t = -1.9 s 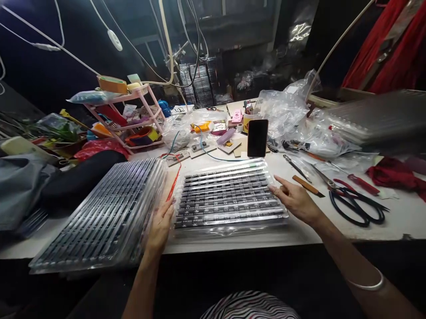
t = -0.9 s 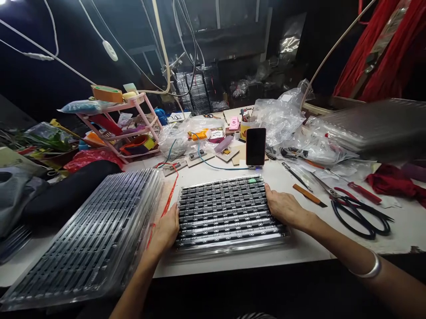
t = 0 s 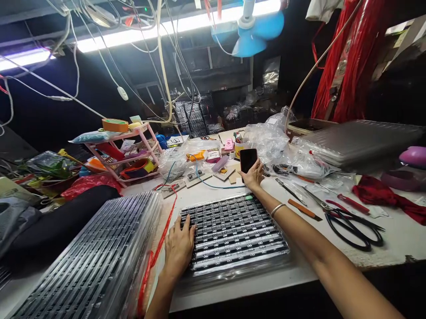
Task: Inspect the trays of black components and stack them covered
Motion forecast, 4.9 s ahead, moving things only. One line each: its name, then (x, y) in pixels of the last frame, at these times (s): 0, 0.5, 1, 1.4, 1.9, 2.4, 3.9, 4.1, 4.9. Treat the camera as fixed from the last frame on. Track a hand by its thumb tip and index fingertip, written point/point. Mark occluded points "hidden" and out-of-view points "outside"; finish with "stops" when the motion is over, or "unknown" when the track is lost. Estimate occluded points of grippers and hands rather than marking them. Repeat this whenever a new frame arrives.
black smartphone: (249, 160) (248, 164) (248, 166) (249, 164) (248, 162) (248, 161) (251, 155) (251, 153) (257, 150)
blue charging cable: (212, 186) (212, 186) (212, 186) (212, 186) (212, 186) (212, 186) (212, 189) (212, 188) (200, 177)
left hand: (192, 226)/(188, 216) (192, 227)/(189, 218) (180, 230)/(174, 221) (181, 231)/(177, 226) (179, 231)/(176, 225) (180, 232)/(177, 225) (248, 182)/(244, 180) (248, 179)/(244, 177) (225, 179)/(221, 175)
right hand: (240, 168)/(259, 158) (242, 171)/(256, 160) (260, 207)/(261, 203) (248, 171)/(261, 162) (247, 166)/(255, 162) (247, 166)/(254, 162) (248, 158)/(254, 155) (243, 158)/(258, 151) (254, 150)/(263, 146)

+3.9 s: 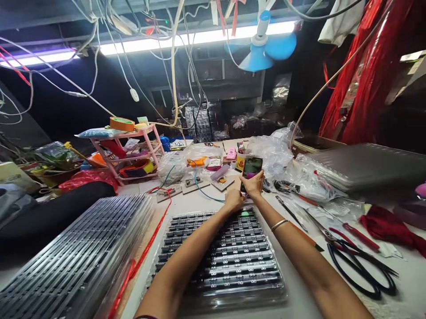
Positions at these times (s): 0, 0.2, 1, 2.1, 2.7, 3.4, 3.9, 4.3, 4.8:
tray of black components with green sticker: (216, 255) (216, 255) (216, 255) (216, 255) (214, 252) outside outside outside outside
clear ribbed plastic lid: (216, 253) (216, 253) (216, 253) (216, 253) (214, 250) outside outside outside outside
blue charging cable: (209, 198) (209, 197) (198, 184) (181, 203) stops
left hand: (246, 196)/(242, 193) (246, 193)/(243, 190) (222, 190)/(219, 185) (149, 264)/(156, 251) (171, 244)/(169, 237) (230, 259)/(223, 232) outside outside outside
right hand: (248, 171)/(256, 168) (243, 170)/(259, 164) (256, 163)/(265, 160) (244, 176)/(257, 170) (262, 245)/(257, 239) outside outside outside outside

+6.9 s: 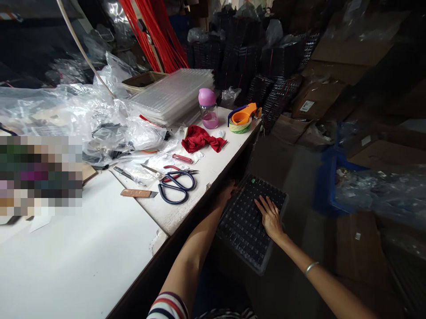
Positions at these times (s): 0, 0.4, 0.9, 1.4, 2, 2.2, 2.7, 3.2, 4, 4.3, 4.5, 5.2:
left hand: (238, 179)/(237, 181) (235, 185)/(233, 183) outside unknown

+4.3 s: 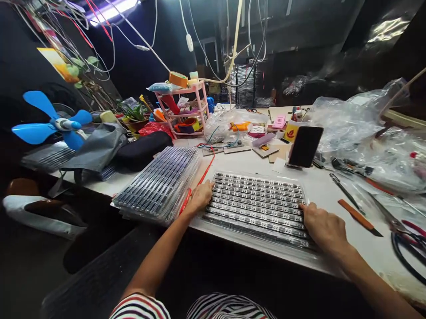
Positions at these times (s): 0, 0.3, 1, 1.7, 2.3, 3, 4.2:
clear ribbed plastic lid: (256, 205) (257, 203) (254, 206) (260, 203) (261, 205) (279, 186) (332, 180)
left hand: (215, 186)/(212, 184) (212, 187)/(214, 178) (211, 192)/(214, 183) (217, 197)/(214, 186) (209, 196)/(213, 187) (208, 173)/(213, 172) (223, 170)/(224, 170)
right hand: (304, 207)/(309, 215) (301, 203)/(306, 211) (290, 210)/(293, 191) (260, 230)/(254, 205) (303, 199)/(303, 192) (337, 203)/(333, 187) (376, 223)/(359, 209)

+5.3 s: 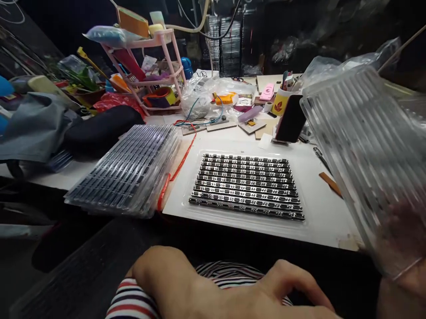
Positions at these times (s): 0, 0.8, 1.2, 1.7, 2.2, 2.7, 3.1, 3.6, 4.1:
tray of black components: (246, 184) (246, 184) (246, 184) (246, 184) (246, 184) (242, 183) (253, 226) (274, 187) (248, 193)
clear ribbed plastic lid: (373, 159) (304, 173) (276, 178) (253, 188) (241, 183) (241, 183) (254, 224) (273, 189) hidden
clear ribbed plastic tray shell: hidden hidden hidden hidden hidden hidden hidden (272, 181) (248, 191)

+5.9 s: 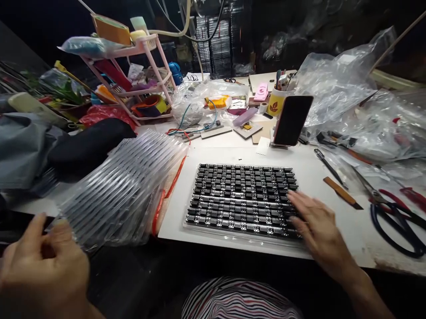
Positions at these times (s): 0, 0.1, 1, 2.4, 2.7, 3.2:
right hand: (290, 220)/(287, 196) (266, 228)/(266, 196) (294, 239)/(301, 202) (301, 212)/(299, 191) (300, 211)/(300, 190) (299, 210)/(300, 187)

